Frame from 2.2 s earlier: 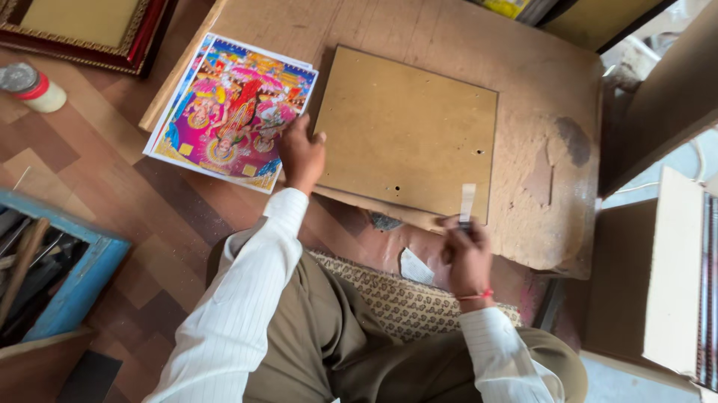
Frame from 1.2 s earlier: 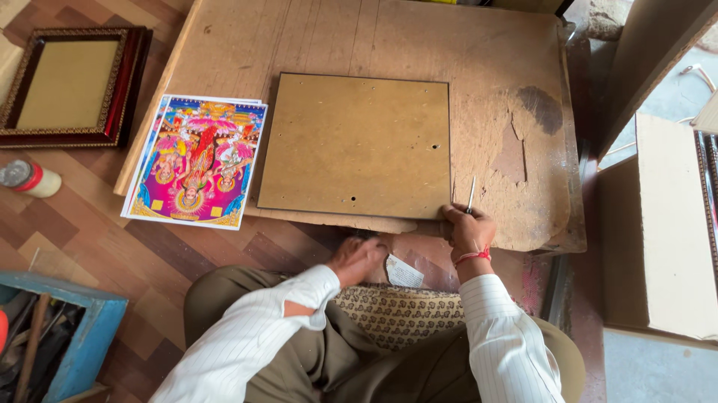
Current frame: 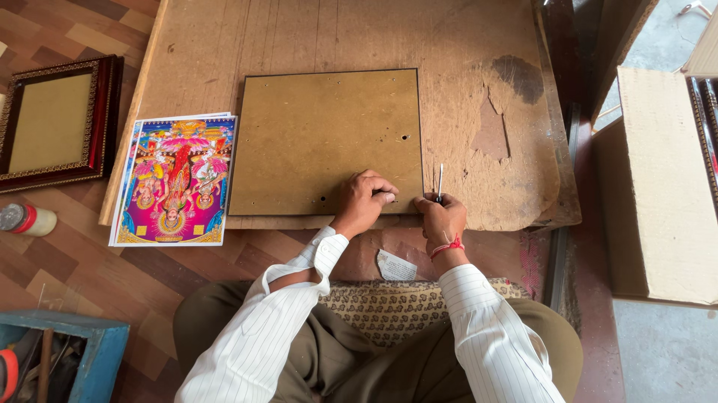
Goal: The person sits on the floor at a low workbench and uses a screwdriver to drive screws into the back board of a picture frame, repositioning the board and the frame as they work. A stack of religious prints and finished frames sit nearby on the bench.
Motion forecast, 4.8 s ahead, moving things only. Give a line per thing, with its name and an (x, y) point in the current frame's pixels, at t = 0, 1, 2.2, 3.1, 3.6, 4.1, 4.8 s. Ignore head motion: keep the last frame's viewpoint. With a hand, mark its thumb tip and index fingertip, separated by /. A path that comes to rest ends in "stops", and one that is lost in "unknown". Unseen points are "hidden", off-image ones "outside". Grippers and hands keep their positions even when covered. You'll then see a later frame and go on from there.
small black-handled screwdriver: (439, 193) (440, 192) (455, 208) (415, 195) (402, 182) stops
left hand: (393, 199)/(393, 195) (395, 201)/(394, 199) (401, 199)/(399, 193) (400, 198)/(404, 198) (413, 200)/(416, 194) stops
right hand: (418, 198)/(424, 197) (419, 197)/(425, 196) (452, 214)/(459, 190) (415, 197)/(420, 167) (404, 186)/(403, 154) stops

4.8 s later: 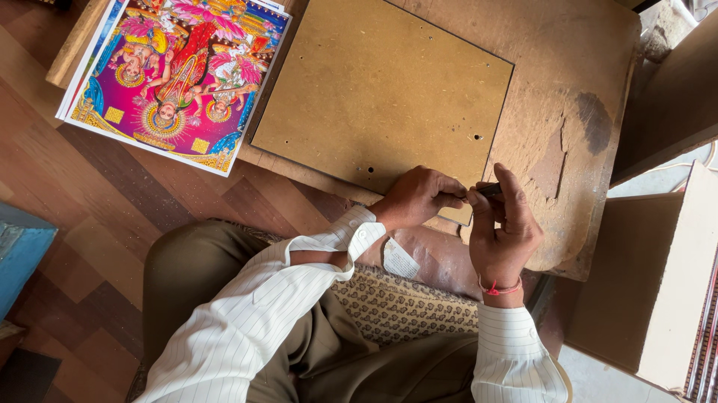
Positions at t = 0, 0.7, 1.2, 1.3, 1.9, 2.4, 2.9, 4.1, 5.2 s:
right hand: (476, 192)/(499, 166) (475, 191)/(500, 192) (476, 190)/(496, 180) (473, 188)/(495, 187) (477, 189)/(497, 188) (483, 189)/(494, 184) (488, 191)/(494, 182) (483, 191)/(489, 165) (485, 191)/(490, 180)

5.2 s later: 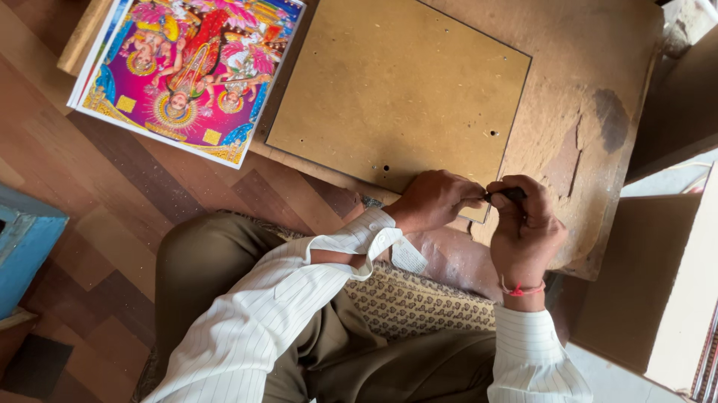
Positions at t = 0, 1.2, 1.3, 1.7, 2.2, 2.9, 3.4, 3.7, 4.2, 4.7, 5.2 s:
tan rectangular frame back board: (404, 93) (404, 93) (404, 93) (404, 93) (404, 93) (404, 93) (404, 93) (404, 93) (404, 93) (414, 97) (431, 96)
small black-handled screwdriver: (499, 195) (504, 190) (503, 189) (502, 192) (496, 192) (494, 192) (499, 194) (502, 196) (500, 196) (565, 220) (540, 202)
left hand: (480, 203)/(482, 199) (481, 203)/(480, 196) (481, 204)/(479, 196) (482, 205)/(477, 200) (480, 204)/(470, 200) (479, 205)/(473, 200) (481, 206)/(481, 198) (479, 206)/(481, 199) (447, 199)/(477, 184) (463, 182)/(483, 182) (356, 236)/(373, 225)
right hand: (500, 192)/(506, 182) (499, 187)/(514, 175) (500, 191)/(517, 170) (499, 191)/(516, 168) (500, 192)/(505, 167) (497, 192)/(499, 166) (503, 189)/(508, 179) (501, 189)/(509, 186) (504, 191)/(513, 186) (611, 206)/(603, 205) (521, 191)/(518, 188)

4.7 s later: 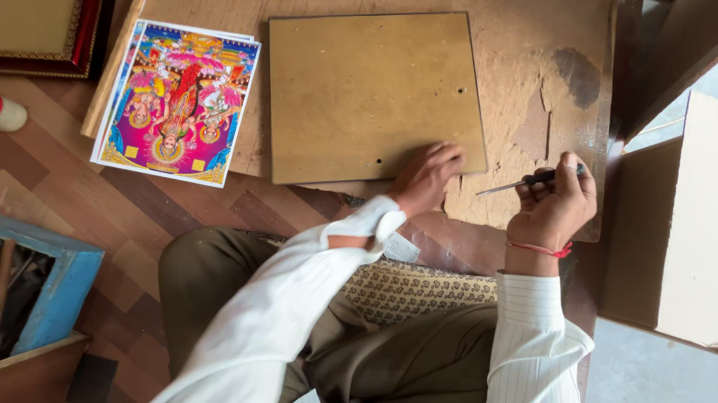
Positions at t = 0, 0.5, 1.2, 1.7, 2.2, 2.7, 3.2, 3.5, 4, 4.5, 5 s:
small black-handled screwdriver: (533, 179) (497, 165) (465, 172) (469, 172) (465, 172) (469, 171) (467, 172) (467, 172) (455, 173) (448, 174) (448, 174)
left hand: (442, 167)/(461, 163) (343, 233)/(358, 221) (343, 210)/(361, 192) (343, 212)/(360, 192) (352, 217)/(353, 219) (355, 213)/(355, 215) (345, 211)/(345, 210) (350, 210)/(348, 219) (369, 222)/(368, 220) (318, 171)/(318, 168) (319, 171)/(321, 168)
right hand: (573, 155)/(567, 156) (473, 158)/(474, 157) (443, 171)/(447, 167) (444, 170)/(450, 165) (442, 170)/(446, 165) (445, 168)/(450, 165) (443, 170)/(448, 165) (444, 169)/(448, 166) (434, 173)/(438, 170) (428, 174)/(432, 170) (426, 173)/(431, 169)

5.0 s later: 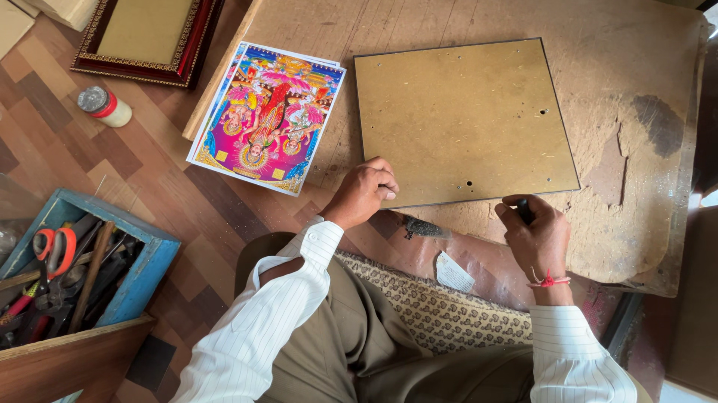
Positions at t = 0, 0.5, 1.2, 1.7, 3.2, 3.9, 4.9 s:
small black-handled screwdriver: (524, 210) (529, 207) (425, 173) (420, 166) (417, 167) (416, 173) (428, 202)
left hand: (390, 192)/(393, 190) (394, 191)/(392, 187) (405, 175)/(405, 169) (411, 184)/(414, 176) (403, 185)/(411, 181) (411, 187)/(410, 180) (406, 203)/(393, 193)
right hand: (501, 207)/(505, 203) (509, 203)/(515, 194) (428, 168)/(432, 146) (419, 164)/(427, 142) (414, 170)/(424, 146) (419, 174)/(417, 158) (456, 211)/(433, 195)

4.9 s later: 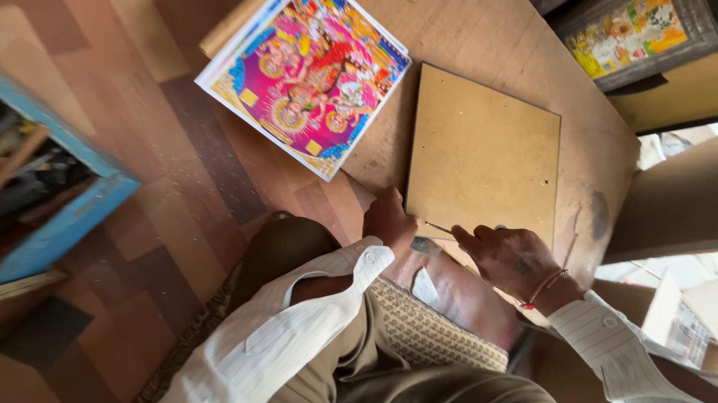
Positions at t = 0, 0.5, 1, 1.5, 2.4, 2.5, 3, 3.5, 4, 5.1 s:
small black-handled screwdriver: (451, 232) (457, 236) (454, 240) (477, 251) (456, 240) (454, 237) (456, 237) (449, 236) (449, 236) (469, 244)
left hand: (413, 218)/(399, 202) (421, 224)/(406, 208) (424, 227)/(407, 211) (432, 236)/(434, 235) (416, 221)/(409, 202) (414, 221)/(408, 202) (417, 222)/(410, 200) stops
right hand: (476, 250)/(459, 228) (465, 237)/(462, 240) (463, 243)/(459, 239) (464, 233)/(455, 243) (464, 236)/(457, 235) (465, 235)/(461, 229) (460, 240)/(457, 237) (470, 255)/(456, 234) (471, 258)/(455, 239) (463, 241)/(460, 242)

